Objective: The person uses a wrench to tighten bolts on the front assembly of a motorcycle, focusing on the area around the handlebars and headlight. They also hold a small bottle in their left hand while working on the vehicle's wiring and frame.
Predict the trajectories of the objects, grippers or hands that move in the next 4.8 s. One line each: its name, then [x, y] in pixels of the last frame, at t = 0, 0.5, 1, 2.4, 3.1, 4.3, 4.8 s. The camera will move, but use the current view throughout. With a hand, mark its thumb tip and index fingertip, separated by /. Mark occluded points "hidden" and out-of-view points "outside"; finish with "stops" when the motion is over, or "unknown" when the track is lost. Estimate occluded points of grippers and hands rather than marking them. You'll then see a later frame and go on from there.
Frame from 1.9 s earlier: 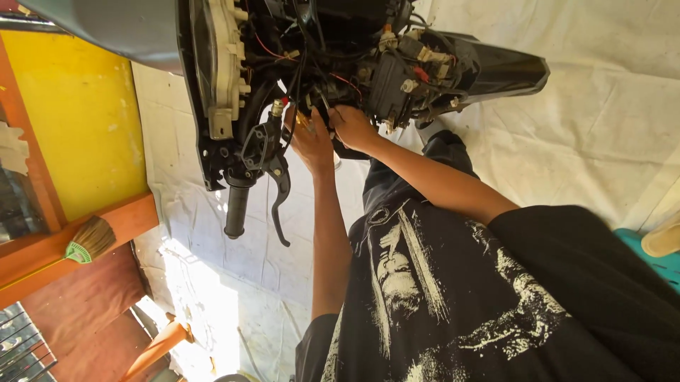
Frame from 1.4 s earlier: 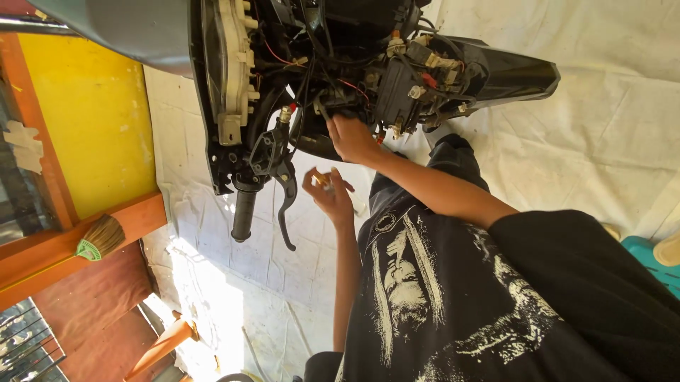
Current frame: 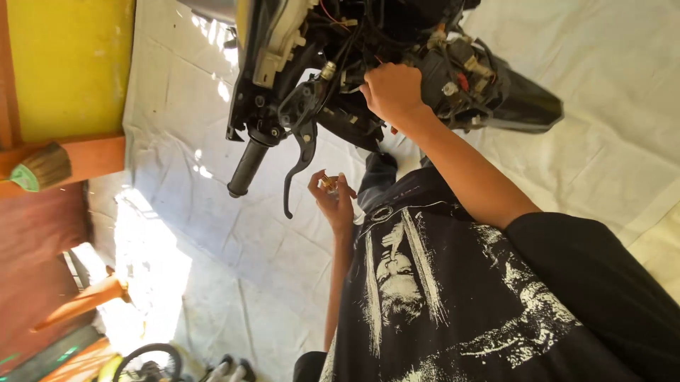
small clear spray bottle with gold top: [331, 187] [322, 200] [332, 202] [341, 159] [329, 168] [333, 194] [336, 195]
slim grey hand tool (wrench or small brush): hidden hidden hidden [375, 129] [334, 133] [340, 128] [344, 133]
left hand: [342, 177]/[324, 172] [332, 189]/[314, 185] [341, 192]/[324, 187] [348, 148]/[331, 141] [337, 155]/[319, 148] [346, 185]/[324, 179] [350, 186]/[330, 179]
right hand: [370, 82]/[381, 91] [360, 87]/[369, 84] [352, 87]/[360, 83] [400, 136]/[397, 143] [347, 141]/[343, 141] [352, 135]/[356, 142] [357, 142]/[362, 150]

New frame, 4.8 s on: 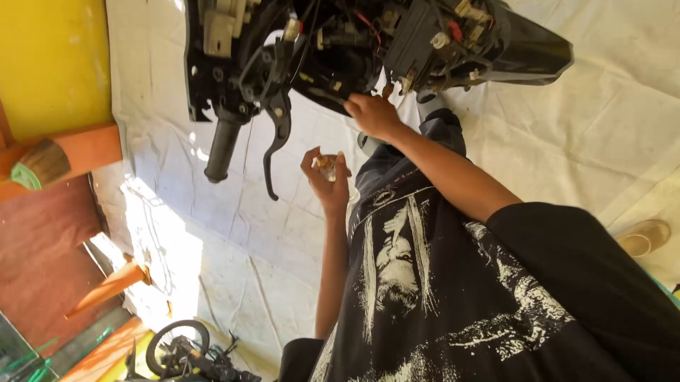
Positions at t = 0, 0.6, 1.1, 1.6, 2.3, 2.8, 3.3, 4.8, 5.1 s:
small clear spray bottle with gold top: [326, 167] [327, 167] [328, 169] [331, 166] [333, 130] [335, 133] [313, 144] [299, 162] [293, 170]
slim grey hand tool (wrench or small brush): [334, 98] [346, 102] [334, 92] [364, 111] [363, 106] [345, 94] [340, 95] [307, 89] [303, 91]
left hand: [340, 155]/[319, 150] [342, 155]/[320, 150] [343, 159]/[322, 154] [346, 156]/[328, 146] [346, 119]/[333, 111] [353, 124]/[334, 113] [326, 134]/[309, 126] [310, 148]/[292, 142] [301, 158]/[283, 154]
right hand: [348, 106]/[354, 115] [359, 113]/[366, 119] [343, 109]/[349, 113] [375, 120]/[381, 125] [371, 120]/[373, 134] [345, 117]/[350, 126] [348, 117]/[345, 122] [309, 102]/[307, 123] [304, 96]/[297, 121]

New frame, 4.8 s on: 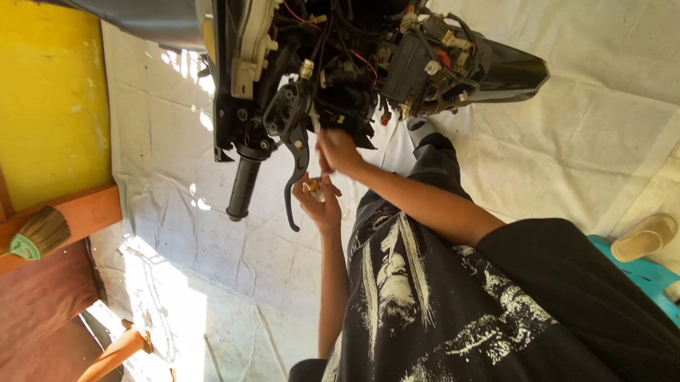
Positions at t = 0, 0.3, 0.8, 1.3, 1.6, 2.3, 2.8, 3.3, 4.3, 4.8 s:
small clear spray bottle with gold top: [316, 191] [310, 200] [325, 200] [325, 202] [318, 203] [319, 205] [337, 191] [340, 168] [343, 179] [343, 183]
slim grey hand tool (wrench or small brush): [316, 122] [313, 124] [304, 137] [306, 105] [307, 100] [309, 134] [350, 138] [361, 144] [339, 134] [363, 142]
left hand: [325, 176]/[307, 172] [317, 187]/[300, 185] [333, 187]/[317, 185] [332, 188]/[315, 188] [325, 190]/[308, 189] [326, 191]/[308, 189] [350, 177]/[332, 171] [351, 153]/[334, 149] [349, 165]/[332, 164] [349, 168]/[333, 168]
right hand: [318, 134]/[318, 154] [314, 128]/[309, 153] [304, 132]/[301, 150] [307, 101]/[302, 122] [308, 104]/[302, 125] [317, 142]/[321, 160] [362, 146]/[372, 160] [375, 146]/[382, 164] [350, 137]/[361, 150] [371, 143]/[384, 159]

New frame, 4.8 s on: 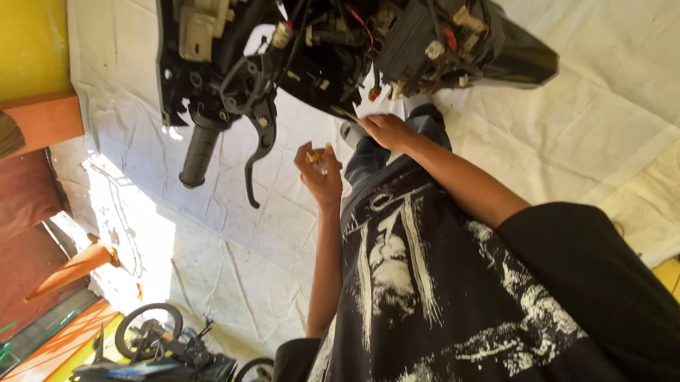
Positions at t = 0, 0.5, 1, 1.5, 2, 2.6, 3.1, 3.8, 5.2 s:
small clear spray bottle with gold top: [318, 162] [322, 162] [331, 156] [349, 145] [347, 150] [350, 136] [350, 142] [347, 143] [347, 135]
slim grey hand tool (wrench or small brush): [350, 115] [355, 118] [360, 118] [352, 112] [358, 116] [355, 116] [362, 116] [370, 110] [364, 102]
left hand: [327, 148]/[310, 145] [332, 149]/[313, 145] [344, 144]/[327, 137] [363, 140]/[349, 120] [357, 140]/[347, 124] [356, 129]/[356, 110] [354, 137]/[359, 124] [357, 139]/[356, 124] [359, 133]/[359, 119]
right hand: [357, 119]/[368, 137] [362, 128]/[368, 147] [368, 124]/[370, 142] [356, 120]/[360, 143] [365, 120]/[368, 139] [361, 124]/[362, 142] [368, 119]/[367, 127] [380, 115]/[382, 122] [373, 105]/[376, 108]

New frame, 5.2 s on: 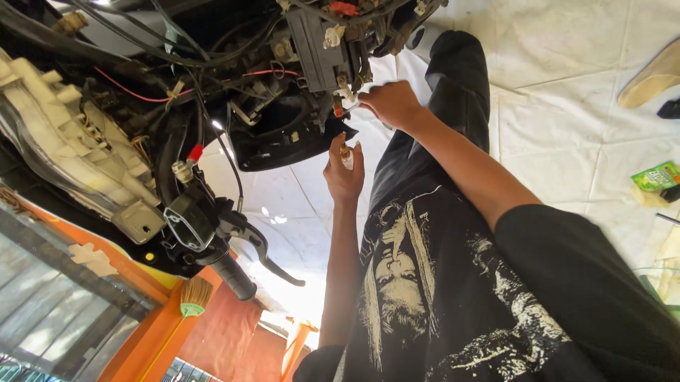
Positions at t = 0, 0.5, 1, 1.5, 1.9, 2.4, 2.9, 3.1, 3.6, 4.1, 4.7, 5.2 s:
small clear spray bottle with gold top: [346, 157] [346, 156] [323, 166] [330, 177] [330, 180] [328, 195] [307, 214] [309, 216] [312, 218] [314, 221] [307, 295] [320, 339]
slim grey hand tool (wrench or small brush): [353, 107] [356, 131] [329, 119] [336, 119] [340, 125] [330, 132] [304, 124] [304, 108] [291, 143] [282, 119] [323, 165] [290, 199]
left hand: [357, 145]/[344, 136] [351, 142]/[342, 134] [330, 152]/[317, 148] [335, 159]/[323, 155] [338, 163]/[326, 157] [339, 182]/[319, 175] [313, 199]/[293, 198] [312, 201]/[294, 201] [318, 203]/[294, 200] [317, 204]/[289, 205] [296, 274]/[275, 290] [322, 327]/[318, 335]
right hand: [362, 102]/[369, 102] [361, 122]/[364, 132] [332, 123]/[328, 133] [334, 121]/[332, 132] [346, 128]/[349, 138] [337, 129]/[339, 145] [315, 132]/[326, 142] [315, 113]/[324, 125] [297, 147]/[310, 153] [298, 127]/[306, 131] [347, 158]/[356, 162] [316, 201]/[324, 197]

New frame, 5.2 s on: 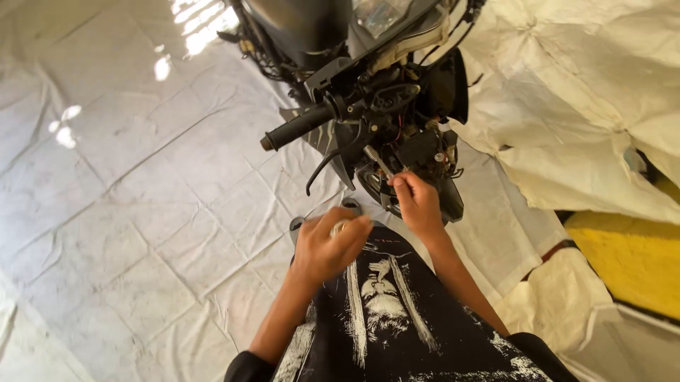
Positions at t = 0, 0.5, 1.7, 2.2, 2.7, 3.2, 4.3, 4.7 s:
small clear spray bottle with gold top: [337, 228] [296, 235] [264, 255] [261, 255] [253, 266] [256, 253] stops
slim grey hand tool (wrench or small brush): [379, 162] [353, 183] [338, 168] [365, 138] [318, 185] [354, 150] [376, 151] [350, 154]
left hand: [367, 222]/[364, 222] [317, 220]/[308, 220] [285, 255]/[272, 236] [255, 243]/[266, 214] [231, 257]/[263, 229] [264, 255]/[274, 240] [264, 257]/[277, 247] [267, 257]/[278, 247]
right hand: [397, 181]/[390, 185] [371, 207]/[360, 190] [361, 189]/[348, 178] [381, 162]/[375, 151] [338, 207]/[335, 207] [367, 176]/[368, 185] [390, 178]/[377, 172] [360, 180]/[360, 188]

